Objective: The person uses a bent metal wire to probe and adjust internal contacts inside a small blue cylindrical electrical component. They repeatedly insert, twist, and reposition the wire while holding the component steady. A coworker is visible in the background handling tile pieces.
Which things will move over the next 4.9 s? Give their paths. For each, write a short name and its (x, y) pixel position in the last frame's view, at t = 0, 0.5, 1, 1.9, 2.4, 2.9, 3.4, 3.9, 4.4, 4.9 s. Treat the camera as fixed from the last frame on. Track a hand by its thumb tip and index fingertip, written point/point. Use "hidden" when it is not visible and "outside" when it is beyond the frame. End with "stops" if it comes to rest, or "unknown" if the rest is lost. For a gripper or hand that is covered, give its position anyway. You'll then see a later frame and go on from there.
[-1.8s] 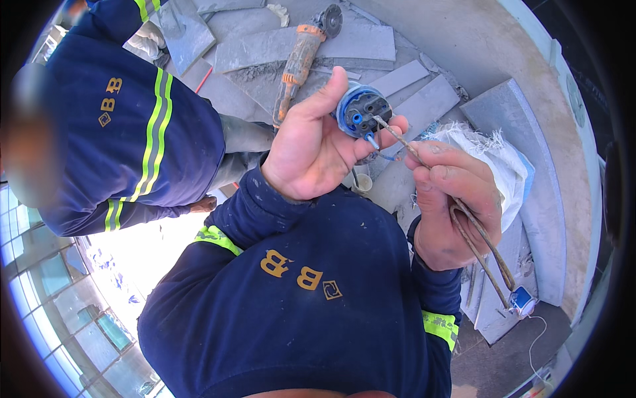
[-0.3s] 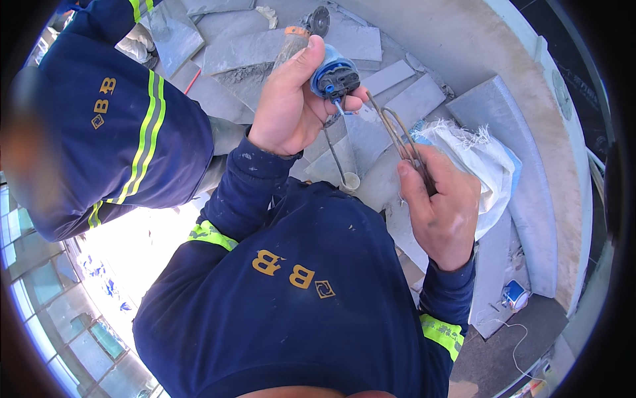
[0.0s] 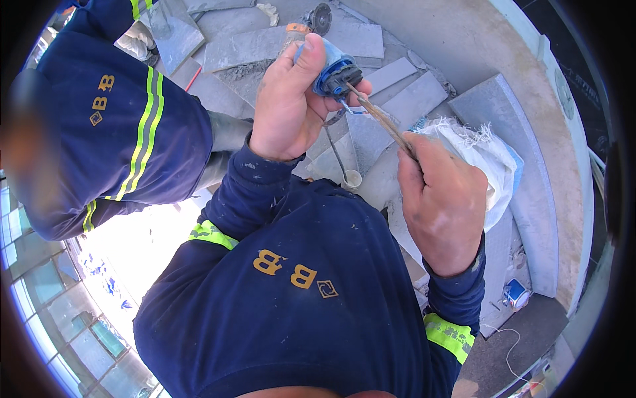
blue cylindrical electrical plug: (334, 72) (316, 86) (305, 91) (296, 67) (298, 74) (264, 99) (347, 96) (364, 116) (364, 116) (352, 99)
bent metal wire: (390, 126) (380, 138) (383, 140) (384, 152) (369, 134) (471, 158) (490, 167) (496, 182) (502, 180) (475, 175)
left hand: (303, 35)/(334, 58) (299, 72)/(323, 66) (295, 107)/(305, 61) (243, 44)/(302, 53) (253, 47)/(313, 58) (285, 118)/(264, 96) (356, 103)/(350, 88) (371, 129)/(369, 116) (369, 125)/(367, 111) (348, 85)/(359, 90)
right hand: (406, 158)/(409, 149) (393, 167)/(399, 153) (393, 172)/(394, 163) (394, 180)/(394, 162) (382, 169)/(384, 134) (463, 184)/(466, 160) (481, 187)/(481, 169) (487, 199)/(487, 183) (491, 196)/(491, 180) (469, 192)/(467, 177)

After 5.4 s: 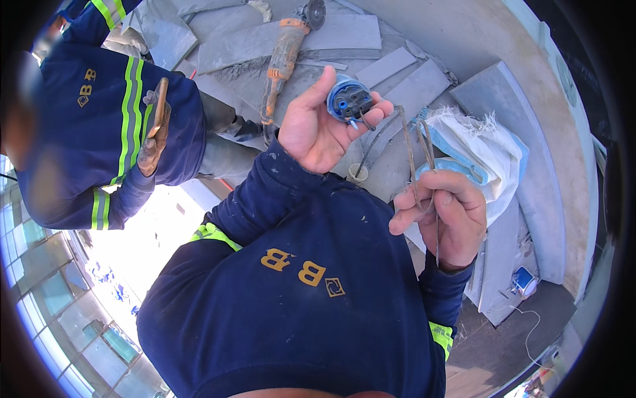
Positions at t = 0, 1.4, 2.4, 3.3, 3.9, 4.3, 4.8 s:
blue cylindrical electrical plug: (349, 100) (350, 116) (351, 110) (340, 103) (339, 101) (341, 92) (328, 64)
bent metal wire: (421, 169) (434, 190) (435, 148) (410, 184) (402, 177) (429, 150) (444, 176)
left hand: (316, 68)/(366, 90) (306, 80)/(366, 105) (310, 75)/(363, 100) (300, 67)/(362, 98) (286, 67)/(362, 88) (295, 56)/(359, 80) (279, 33)/(350, 55)
right hand: (441, 198)/(423, 152) (418, 189)/(411, 160) (431, 140)/(411, 124) (385, 189)/(395, 151) (367, 175)/(388, 149) (434, 164)/(407, 137) (478, 205)/(441, 179)

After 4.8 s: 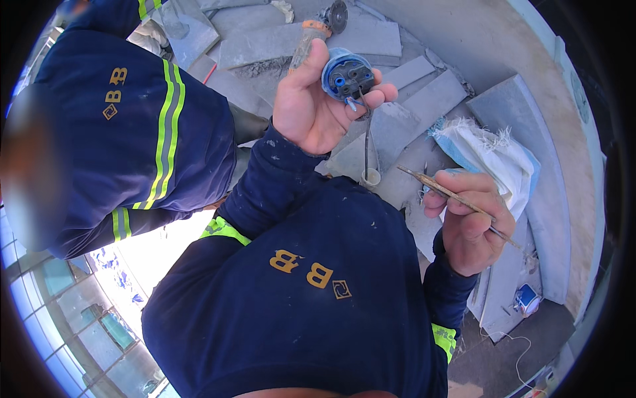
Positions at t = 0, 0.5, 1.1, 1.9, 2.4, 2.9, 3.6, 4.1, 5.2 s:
blue cylindrical electrical plug: (348, 77) (358, 74) (355, 81) (363, 78) (368, 75) (361, 68) (341, 69) (341, 72) (334, 62)
bent metal wire: (452, 197) (479, 188) (462, 155) (454, 141) (456, 139) (471, 153) (456, 145) (456, 147) (489, 172)
left hand: (300, 42)/(370, 68) (302, 40)/(378, 63) (320, 67)/(362, 59) (312, 81)/(372, 42) (331, 83)/(358, 42) (304, 39)/(382, 51) (281, 57)/(362, 38) (287, 67)/(359, 42) (280, 31)/(368, 48)
right hand: (482, 228)/(450, 199) (482, 203)/(459, 170) (490, 154)/(449, 140) (484, 138)/(451, 130) (483, 140)/(446, 129) (498, 143)/(463, 142) (484, 147)/(439, 126) (479, 150)/(432, 130) (472, 141)/(459, 156)

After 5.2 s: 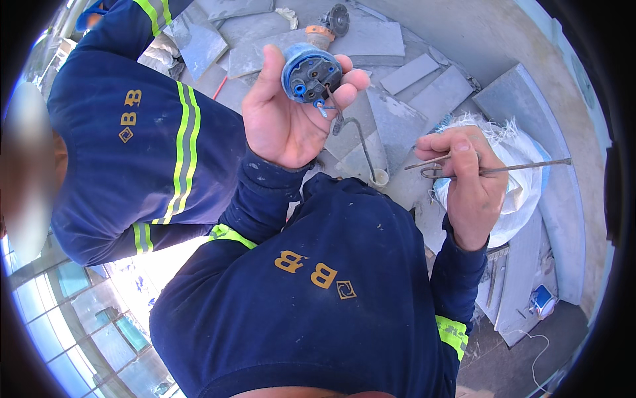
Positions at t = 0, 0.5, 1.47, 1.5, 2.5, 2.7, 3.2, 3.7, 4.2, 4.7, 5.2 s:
blue cylindrical electrical plug: (311, 75) (312, 82) (327, 80) (327, 81) (346, 62) (349, 66) (362, 74) (379, 98) (352, 112) (332, 117) (327, 125)
bent metal wire: (477, 169) (409, 124) (409, 89) (406, 83) (399, 70) (401, 78) (456, 98) (457, 121) (454, 159) (440, 182) (441, 183)
left hand: (262, 51)/(339, 57) (249, 71)/(335, 57) (287, 69)/(325, 58) (289, 72)/(324, 57) (334, 75)/(332, 39) (373, 96)/(340, 43) (395, 123)/(342, 42) (395, 141)/(361, 64) (364, 149)/(332, 74) (336, 161)/(297, 75) (334, 169)/(302, 79)
right hand: (456, 138)/(445, 154) (339, 133)/(363, 107) (366, 124)/(365, 116) (368, 124)/(368, 116) (388, 89)/(393, 76) (388, 97)/(392, 86) (399, 109)/(408, 98) (420, 137)/(425, 118) (475, 206)/(467, 170) (473, 228)/(461, 197) (481, 216)/(465, 176)

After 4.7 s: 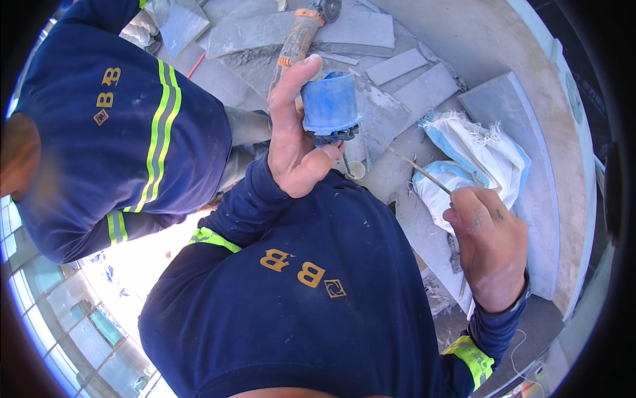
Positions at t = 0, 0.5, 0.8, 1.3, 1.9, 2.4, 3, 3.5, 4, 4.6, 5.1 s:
blue cylindrical electrical plug: (330, 105) (327, 114) (324, 123) (318, 133) (318, 143) (320, 136) (312, 141) (310, 135) (313, 142) (319, 162) (322, 160)
bent metal wire: (432, 179) (436, 181) (429, 188) (424, 189) (421, 199) (433, 184) (428, 203) (414, 211) (417, 234) (419, 234) (419, 247)
left hand: (330, 151)/(297, 58) (330, 160)/(303, 64) (316, 171)/(308, 70) (309, 177)/(292, 80) (308, 187)/(296, 98) (311, 179)/(311, 81) (305, 184)/(285, 91) (300, 180)/(295, 81) (298, 185)/(310, 88) (297, 192)/(337, 125) (297, 196)/(340, 118)
right hand: (461, 224)/(454, 195) (472, 214)/(463, 178) (468, 211)/(466, 175) (464, 209)/(459, 176) (461, 216)/(458, 190) (483, 225)/(506, 205) (483, 239)/(487, 231) (462, 258)/(472, 241) (455, 256)/(474, 215) (437, 251)/(450, 214) (437, 275)/(461, 241)

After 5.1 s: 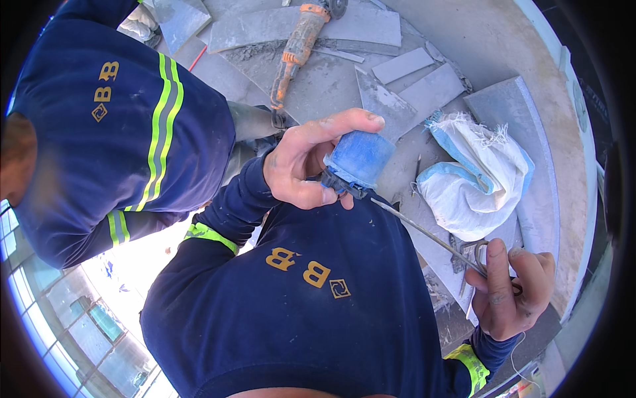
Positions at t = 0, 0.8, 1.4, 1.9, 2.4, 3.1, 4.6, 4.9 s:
blue cylindrical electrical plug: (358, 162) (363, 170) (355, 163) (356, 170) (355, 171) (356, 164) (365, 164) (363, 180)
bent metal wire: (449, 248) (448, 248) (447, 231) (441, 238) (444, 231) (439, 222) (439, 223) (431, 243)
left hand: (330, 199)/(377, 120) (336, 203)/(383, 130) (332, 195)/(370, 117) (333, 195)/(372, 141) (336, 197)/(373, 136) (339, 191)/(374, 129) (344, 193)/(384, 128) (340, 202)/(380, 157)
right hand: (464, 273)/(489, 242) (462, 268)/(484, 236) (464, 251)/(475, 240) (461, 260)/(456, 239) (462, 247)/(465, 221) (457, 247)/(458, 220) (467, 239)/(454, 224) (442, 260)/(439, 223)

